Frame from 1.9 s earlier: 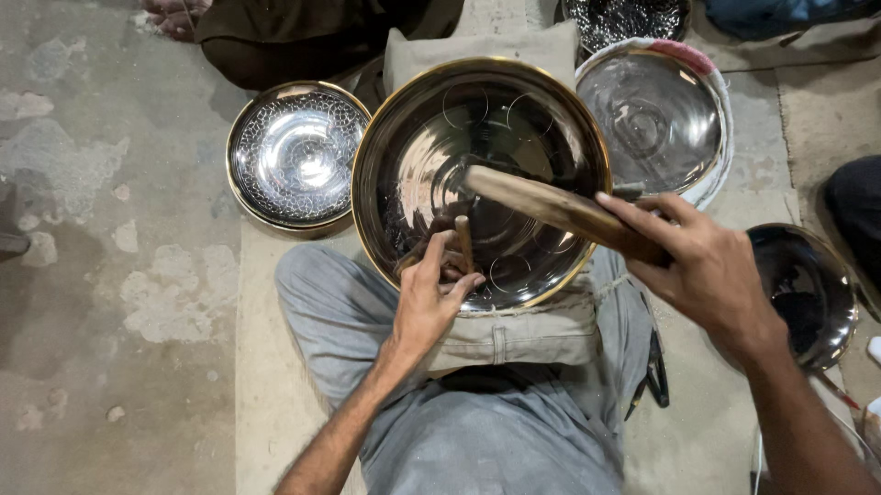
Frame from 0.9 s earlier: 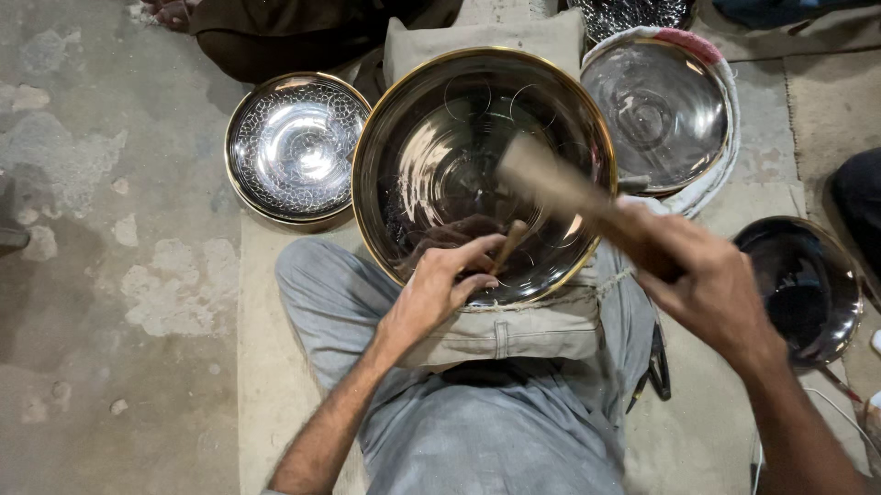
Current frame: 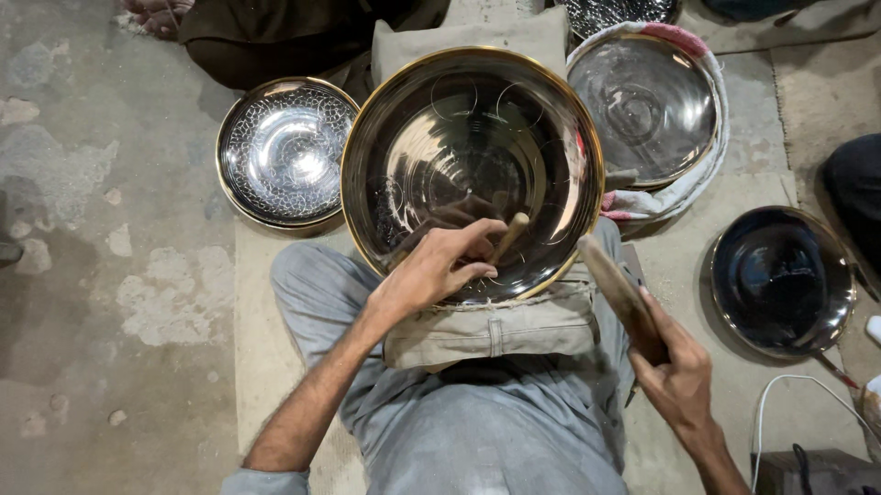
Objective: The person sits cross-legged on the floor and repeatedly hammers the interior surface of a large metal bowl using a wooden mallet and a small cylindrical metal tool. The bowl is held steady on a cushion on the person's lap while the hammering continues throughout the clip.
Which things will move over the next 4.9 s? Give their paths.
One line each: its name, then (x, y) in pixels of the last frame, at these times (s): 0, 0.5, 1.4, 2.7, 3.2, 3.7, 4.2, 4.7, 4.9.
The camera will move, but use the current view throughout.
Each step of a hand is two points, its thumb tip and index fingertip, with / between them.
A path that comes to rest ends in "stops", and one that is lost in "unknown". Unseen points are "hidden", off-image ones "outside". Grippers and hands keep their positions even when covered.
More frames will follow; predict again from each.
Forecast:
long wooden mallet: (629, 305) (627, 274) (618, 301) (652, 321) (652, 287) (650, 298) (629, 249) (607, 182) (591, 154)
small cylindrical metal punch: (507, 241) (510, 247) (524, 274) (532, 273) (522, 259) (516, 257) (471, 236) stops
left hand: (496, 274)/(505, 225) (496, 279)/(510, 228) (499, 288)/(534, 257) (493, 287)/(528, 259) (481, 280)/(519, 238) (488, 280)/(513, 240) (483, 263)/(462, 219) stops
right hand: (636, 348)/(648, 289) (648, 316)/(645, 256) (631, 350)/(641, 293) (632, 345)/(682, 307) (631, 322)/(670, 270) (630, 322)/(649, 269) (640, 295)/(650, 232) (624, 237)/(605, 182) (622, 214)/(607, 139)

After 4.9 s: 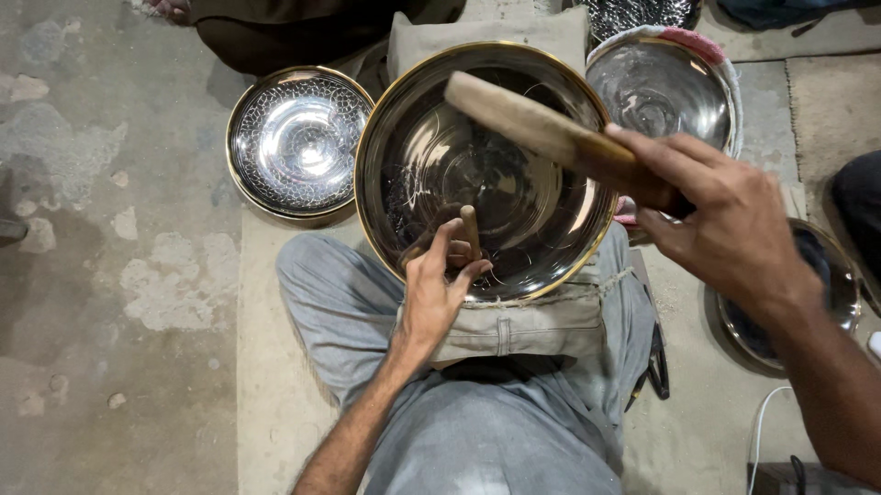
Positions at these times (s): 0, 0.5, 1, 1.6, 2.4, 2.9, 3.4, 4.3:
long wooden mallet: (599, 157) (629, 195) (599, 179) (612, 226) (651, 311) (625, 303) (627, 319) (662, 255)
small cylindrical metal punch: (471, 234) (474, 232) (477, 229) (501, 233) (527, 259) (526, 262) (530, 272) (516, 240)
left hand: (488, 263)/(462, 219) (485, 257)/(469, 216) (491, 258)/(472, 217) (494, 266)/(496, 222) (491, 280)/(531, 244) (491, 276)/(531, 248) (493, 276)/(532, 253) (497, 268)/(513, 221)
right hand: (627, 219)/(616, 142) (632, 230)/(600, 176) (626, 229)/(607, 164) (644, 261)/(628, 205) (631, 334)/(663, 291) (631, 347)/(650, 295) (620, 346)/(636, 305) (651, 281)/(678, 227)

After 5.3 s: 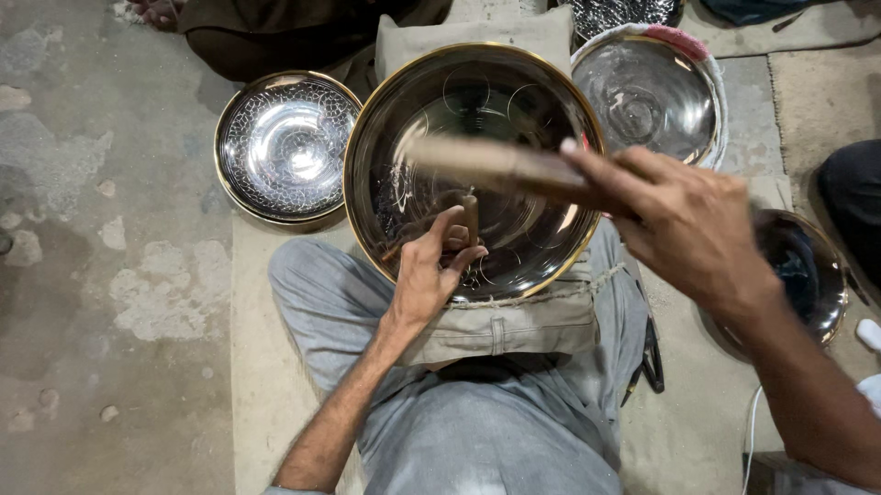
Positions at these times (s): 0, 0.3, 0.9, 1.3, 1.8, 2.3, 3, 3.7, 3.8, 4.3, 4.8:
long wooden mallet: (578, 180) (558, 158) (587, 217) (634, 239) (617, 263) (595, 287) (612, 250) (601, 220) (604, 203) (585, 185) (578, 191)
small cylindrical metal punch: (471, 223) (476, 221) (498, 230) (515, 246) (525, 258) (516, 261) (506, 236) (478, 221) stops
left hand: (484, 250)/(466, 206) (485, 252)/(471, 208) (487, 259)/(494, 211) (491, 270)/(517, 225) (478, 264)/(532, 241) (490, 268)/(528, 243) (487, 262)/(500, 220) (478, 247)/(474, 205) (480, 246)/(468, 204) (482, 247)/(464, 206) (480, 242)/(470, 200)
right hand: (608, 204)/(579, 150) (601, 208)/(586, 134) (626, 244)/(594, 191) (620, 281)/(652, 223) (629, 315)/(644, 269) (611, 310)/(618, 288) (626, 295)/(630, 247) (645, 260)/(623, 195) (619, 248)/(625, 177) (610, 217)/(580, 164) (604, 204)/(567, 171)

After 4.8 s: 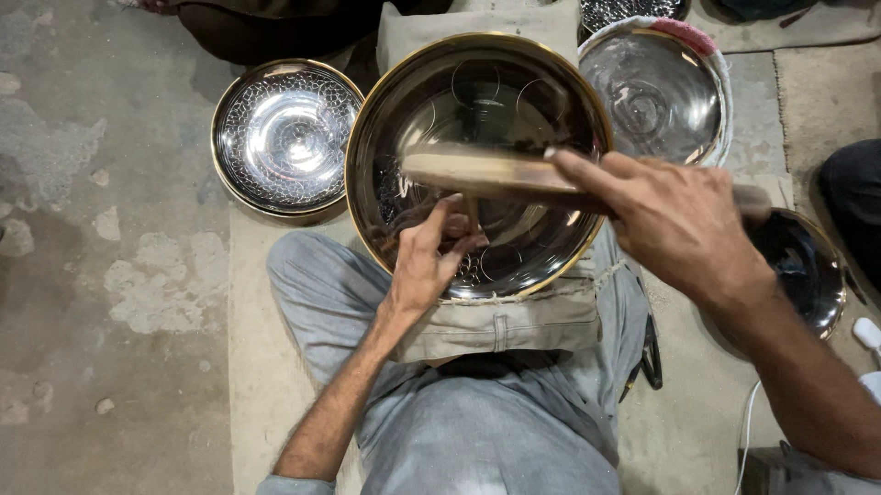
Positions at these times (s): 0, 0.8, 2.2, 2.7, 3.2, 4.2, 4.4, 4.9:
long wooden mallet: (578, 186) (602, 228) (632, 293) (663, 251) (630, 237) (601, 190) (606, 210) (597, 192)
small cylindrical metal punch: (472, 216) (514, 230) (535, 258) (510, 226) (505, 224) (484, 212) (481, 212) (464, 210)
left hand: (479, 236)/(470, 194) (495, 254)/(517, 207) (491, 250)/(536, 240) (484, 249)/(510, 203) (488, 248)/(507, 201) (481, 243)/(479, 195) (479, 248)/(474, 202) (474, 232)/(458, 190)
right hand: (605, 200)/(568, 166) (636, 254)/(638, 221) (614, 301)/(634, 278) (628, 288)/(650, 258) (650, 268)/(659, 216) (627, 223)/(618, 167) (632, 239)/(605, 181) (631, 229)/(611, 166)

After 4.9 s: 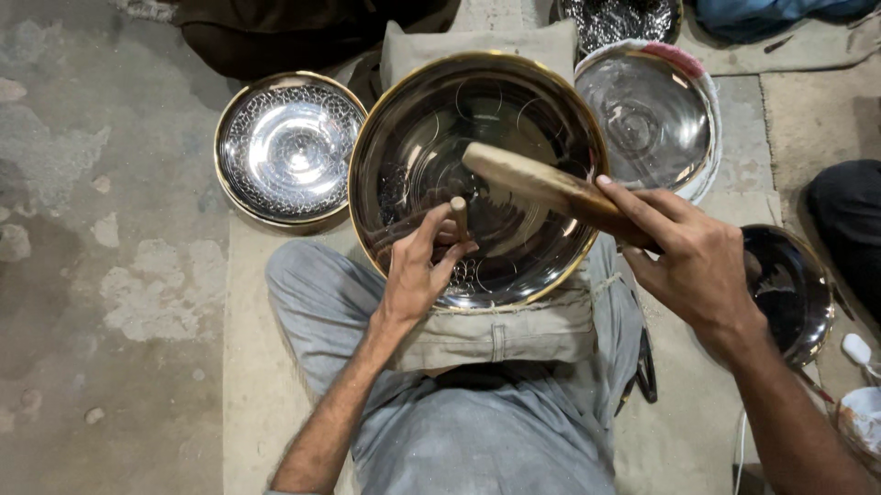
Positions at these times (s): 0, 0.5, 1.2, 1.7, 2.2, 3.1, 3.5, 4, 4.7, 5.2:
long wooden mallet: (592, 208) (578, 184) (607, 221) (616, 240) (643, 221) (616, 195) (622, 191) (604, 205) (616, 260) (633, 242)
small cylindrical metal punch: (461, 223) (458, 220) (495, 223) (506, 232) (500, 227) (460, 215) (460, 220) (467, 216) (510, 241) (501, 225)
left hand: (471, 245)/(455, 204) (473, 245)/(451, 201) (484, 251)/(493, 205) (484, 255)/(508, 211) (478, 253)/(502, 207) (467, 236)/(453, 197) (472, 240)/(450, 191) (474, 238)/(464, 195) (478, 243)/(518, 224) (477, 249)/(501, 208)
right hand: (625, 244)/(606, 182) (603, 209)/(586, 154) (627, 245)/(631, 193) (644, 278)/(638, 219) (636, 260)/(661, 205) (618, 225)/(593, 168) (617, 220)/(586, 175) (616, 241)/(592, 185) (634, 287)/(637, 249) (633, 266)/(650, 220)

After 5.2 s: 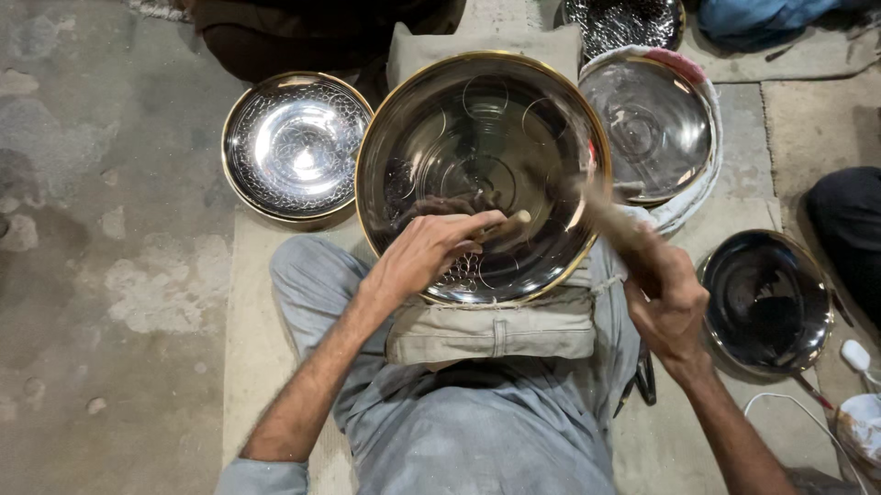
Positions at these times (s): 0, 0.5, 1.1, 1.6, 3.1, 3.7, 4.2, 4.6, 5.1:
long wooden mallet: (633, 247) (606, 187) (602, 214) (460, 348) (599, 201) (603, 202) (596, 194) (611, 209) (596, 248)
small cylindrical metal punch: (502, 228) (465, 211) (452, 235) (316, 211) (445, 255) (445, 248) (447, 249) (457, 246) (486, 249)
left hand: (478, 252)/(503, 211) (464, 240)/(458, 194) (468, 263)/(447, 222) (354, 237)/(307, 199) (459, 275)/(438, 236) (461, 273)/(437, 233) (467, 273)/(441, 235) (462, 271)/(449, 230) (477, 281)/(479, 234)
right hand: (633, 272)/(650, 225) (628, 217)/(622, 160) (626, 242)/(602, 187) (486, 396)/(471, 333) (577, 215)/(544, 183) (588, 222)/(552, 182) (585, 212)/(548, 171) (600, 231)/(558, 190) (624, 282)/(601, 230)

